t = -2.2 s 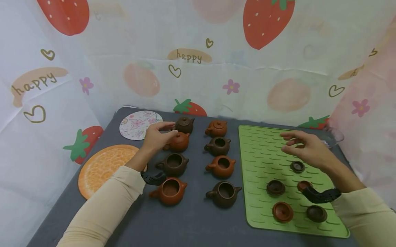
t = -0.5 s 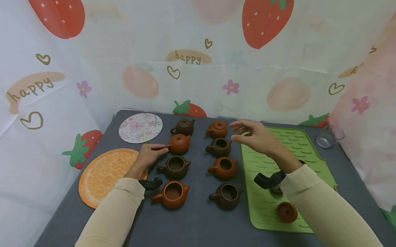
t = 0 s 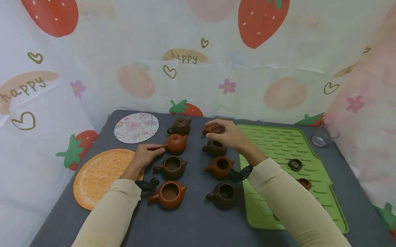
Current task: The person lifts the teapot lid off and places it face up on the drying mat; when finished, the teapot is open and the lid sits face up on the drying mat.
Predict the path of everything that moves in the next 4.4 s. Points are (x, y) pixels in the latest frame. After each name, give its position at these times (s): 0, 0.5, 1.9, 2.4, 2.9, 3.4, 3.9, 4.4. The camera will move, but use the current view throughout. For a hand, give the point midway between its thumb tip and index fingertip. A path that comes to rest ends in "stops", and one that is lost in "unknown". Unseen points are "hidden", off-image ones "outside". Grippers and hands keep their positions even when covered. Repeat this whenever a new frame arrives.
right hand: (203, 130) (189, 133) (173, 136) (172, 136) (175, 135) stops

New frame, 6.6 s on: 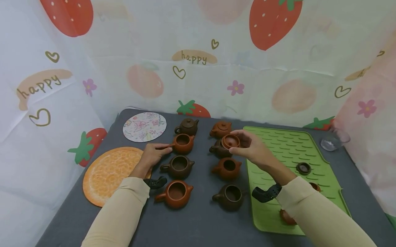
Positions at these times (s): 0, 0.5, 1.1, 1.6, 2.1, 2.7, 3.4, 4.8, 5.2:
red clay teapot lid: (230, 142) (253, 142) (265, 143) (273, 149) (276, 157) (278, 166) stops
left hand: (171, 145) (171, 145) (172, 145) (171, 145) (171, 145) (172, 145) (172, 145) (169, 126) (185, 119)
right hand: (225, 141) (245, 141) (256, 141) (263, 146) (267, 153) (269, 162) (269, 164) (273, 138) (263, 126)

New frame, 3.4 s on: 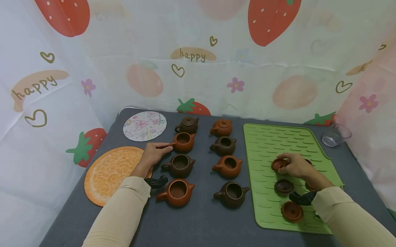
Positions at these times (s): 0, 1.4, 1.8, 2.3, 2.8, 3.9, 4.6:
left hand: (172, 144) (169, 125) (185, 117) (202, 117) (208, 121) (212, 128) (211, 129)
right hand: (270, 161) (274, 135) (264, 124) (246, 116) (235, 116) (220, 120) (219, 121)

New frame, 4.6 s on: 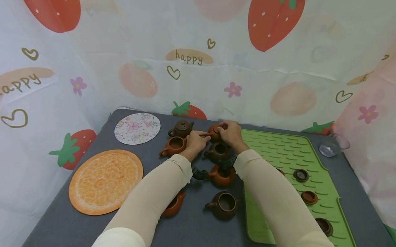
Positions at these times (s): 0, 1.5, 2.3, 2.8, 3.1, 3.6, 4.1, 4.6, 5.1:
small red clay teapot lid: (217, 128) (226, 129) (235, 123) (243, 124) (247, 125) (265, 129) (279, 134) (286, 142) (291, 148)
right hand: (214, 126) (221, 124) (229, 121) (236, 124) (241, 125) (257, 128) (271, 133) (277, 140) (282, 146)

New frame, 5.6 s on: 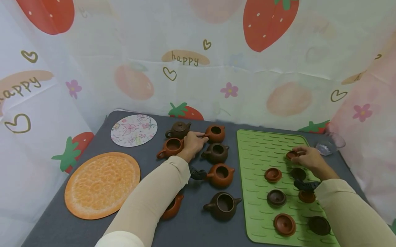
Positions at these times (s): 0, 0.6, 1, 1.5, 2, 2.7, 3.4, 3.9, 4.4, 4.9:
left hand: (204, 134) (204, 135) (204, 135) (204, 135) (204, 131) (194, 109) (174, 113) (168, 124) (169, 131) (170, 132)
right hand: (283, 152) (284, 157) (284, 158) (284, 156) (290, 146) (279, 131) (268, 123) (257, 119) (242, 118) (226, 112)

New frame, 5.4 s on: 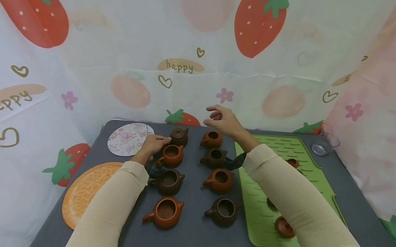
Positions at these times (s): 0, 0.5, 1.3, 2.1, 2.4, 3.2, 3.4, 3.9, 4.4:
right hand: (203, 116) (193, 120) (181, 128) (177, 130) (176, 130) (178, 130) (180, 131) (182, 126) (180, 128)

